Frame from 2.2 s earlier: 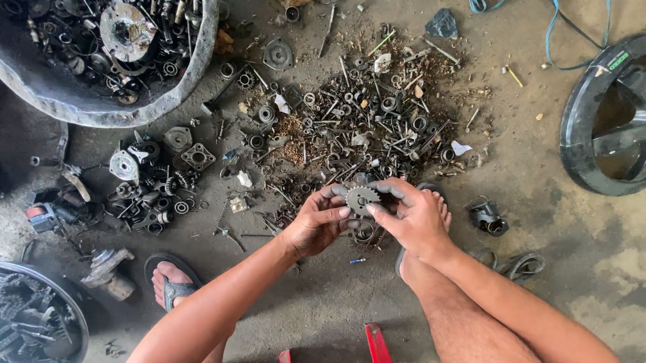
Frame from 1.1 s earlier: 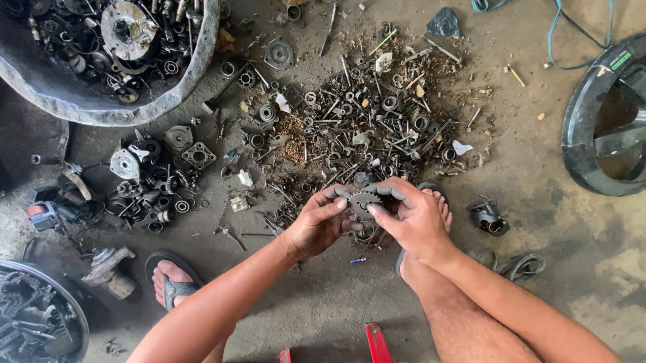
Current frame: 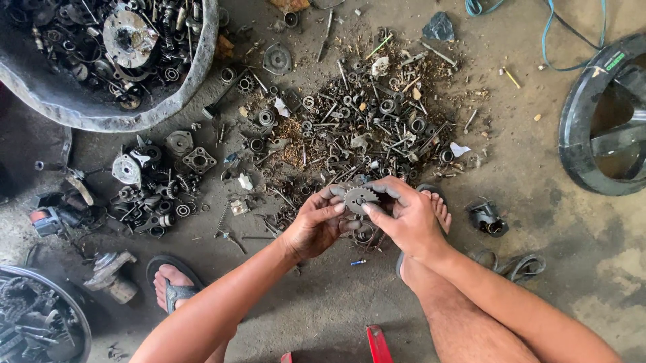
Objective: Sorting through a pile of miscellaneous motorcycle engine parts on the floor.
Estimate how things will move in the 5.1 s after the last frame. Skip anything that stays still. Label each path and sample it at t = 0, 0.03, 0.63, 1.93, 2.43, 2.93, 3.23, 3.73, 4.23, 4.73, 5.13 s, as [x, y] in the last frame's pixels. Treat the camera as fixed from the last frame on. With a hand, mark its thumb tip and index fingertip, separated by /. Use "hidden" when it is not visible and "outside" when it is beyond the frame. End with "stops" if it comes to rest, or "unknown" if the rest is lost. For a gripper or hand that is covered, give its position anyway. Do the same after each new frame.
small toothed metal sprocket: [360, 200] [360, 200] [358, 199] [361, 199] [360, 199] [362, 198] [362, 198] [343, 199] [242, 185] [150, 192] [150, 192]
left hand: [343, 206]/[345, 192] [343, 207]/[345, 193] [349, 213]/[345, 195] [340, 200]/[343, 175] [340, 202]/[343, 162] [340, 202]/[344, 162] [341, 204]/[344, 163] [335, 198]/[332, 187] [234, 192]/[233, 188] [253, 227]/[252, 226] [322, 208]/[320, 198]
right hand: [363, 214]/[367, 196] [363, 214]/[366, 196] [362, 209]/[367, 192] [374, 213]/[372, 207] [378, 211]/[382, 209] [380, 211]/[391, 196] [383, 209]/[395, 195] [363, 215]/[367, 203] [381, 206]/[381, 195] [384, 191]/[385, 188] [363, 209]/[365, 185]

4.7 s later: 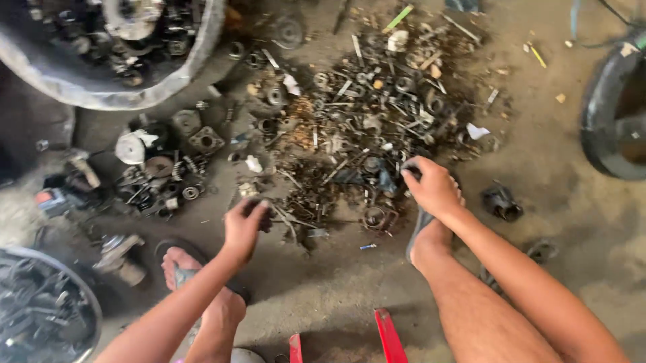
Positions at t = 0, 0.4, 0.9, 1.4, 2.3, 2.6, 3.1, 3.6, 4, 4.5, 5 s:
bunch of long bolts and rods: hidden hidden hidden hidden [352, 165] [354, 163] [385, 186] [387, 184] [374, 178] [379, 177] [382, 178]
left hand: [268, 202]/[267, 201] [338, 185]/[336, 175] [333, 169]/[326, 157] [343, 194]/[339, 187] [357, 167]/[355, 140] [358, 165]/[359, 136] [388, 205]/[379, 175] [284, 175]/[291, 171] [282, 175]/[287, 176] [254, 149]/[255, 142] [272, 173]/[273, 171]
right hand: [404, 170]/[405, 166] [380, 187]/[383, 163] [380, 190]/[376, 179] [379, 156]/[378, 153] [375, 214]/[375, 204] [389, 185]/[383, 165] [384, 166]/[378, 168] [382, 167]/[379, 178] [393, 146]/[379, 163] [369, 161]/[372, 163] [368, 175]/[370, 172]

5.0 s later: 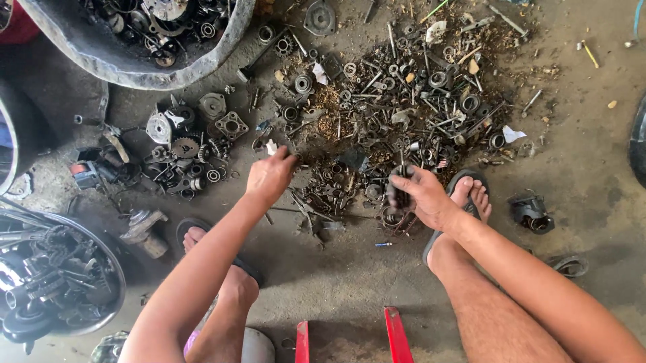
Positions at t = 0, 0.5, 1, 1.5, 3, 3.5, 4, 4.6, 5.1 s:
bunch of long bolts and rods: [402, 182] [396, 184] [400, 194] [413, 181] [472, 208] [462, 196] [456, 196] [456, 192] [437, 165]
left hand: [291, 167]/[292, 164] [336, 182]/[328, 171] [392, 215]/[396, 191] [392, 186]/[383, 149] outside unknown
right hand: [387, 177]/[390, 175] [387, 159]/[388, 161] [403, 165]/[390, 180] [415, 159]/[409, 161] [459, 202]/[456, 202] [444, 192]/[444, 192] [436, 193]/[438, 190] [438, 195]/[439, 190] [419, 172]/[415, 170]

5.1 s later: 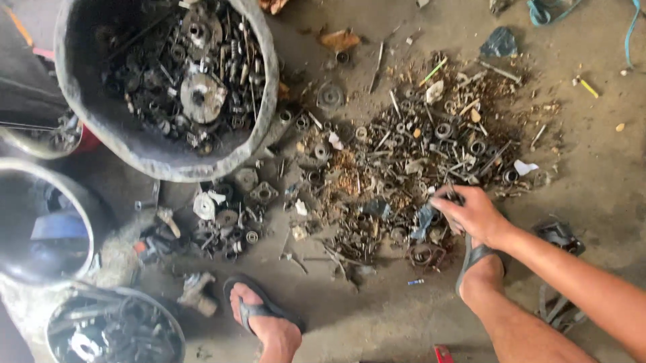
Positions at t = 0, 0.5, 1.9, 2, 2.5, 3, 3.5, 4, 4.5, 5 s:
stained rectangular steel tray: hidden [274, 146] [464, 135] [474, 137] [437, 138] outside [552, 108] [443, 158] [442, 146] [639, 162]
speckled rectangular steel tray: hidden hidden [317, 131] [301, 111] [193, 66] stops
pile of small scrap engine parts: [412, 163] [412, 163] [412, 163] [412, 163] [412, 163] [412, 163] [412, 163] [377, 190] [369, 193] [369, 193]
left hand: [191, 240]/[197, 238] [310, 220]/[306, 215] [258, 168]/[265, 173] [240, 167]/[248, 170] [273, 190]/[275, 185] [311, 248]/[311, 239] [319, 255]/[321, 245] [315, 258]/[316, 249] [332, 266]/[333, 254] [324, 270]/[326, 260]
right hand: [437, 204]/[434, 203] [341, 183]/[349, 183] [503, 174]/[497, 175] [511, 177]/[503, 174] [491, 183]/[483, 185] outside [576, 161]/[585, 156] [459, 193]/[462, 173] [496, 188]/[499, 185] outside

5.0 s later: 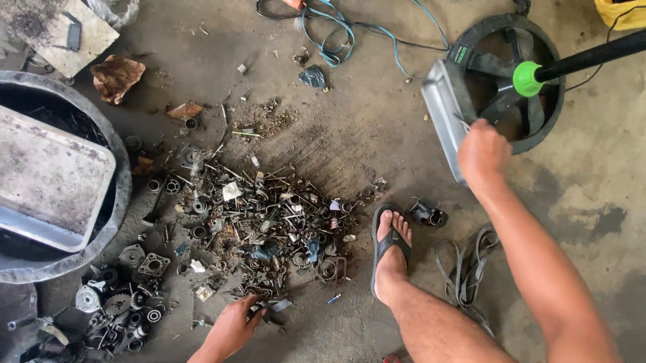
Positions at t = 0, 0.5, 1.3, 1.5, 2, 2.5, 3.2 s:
stained rectangular steel tray: [449, 119] [376, 116] [263, 223] [264, 175] [389, 125] [375, 131] [377, 134]
pile of small scrap engine parts: [275, 222] [275, 222] [260, 258] [273, 235] stops
left hand: [261, 313]/[262, 302] [261, 317]/[258, 311] [280, 327]/[278, 322] [287, 327]/[285, 319] [293, 327]/[293, 318] [298, 312]/[296, 303] [300, 300]/[299, 292]
right hand: [479, 137]/[480, 138] [412, 141]/[414, 139] [296, 233]/[285, 218] [325, 188]/[326, 181] [415, 149]/[414, 149] [411, 157]/[417, 167] [304, 110]/[298, 104]

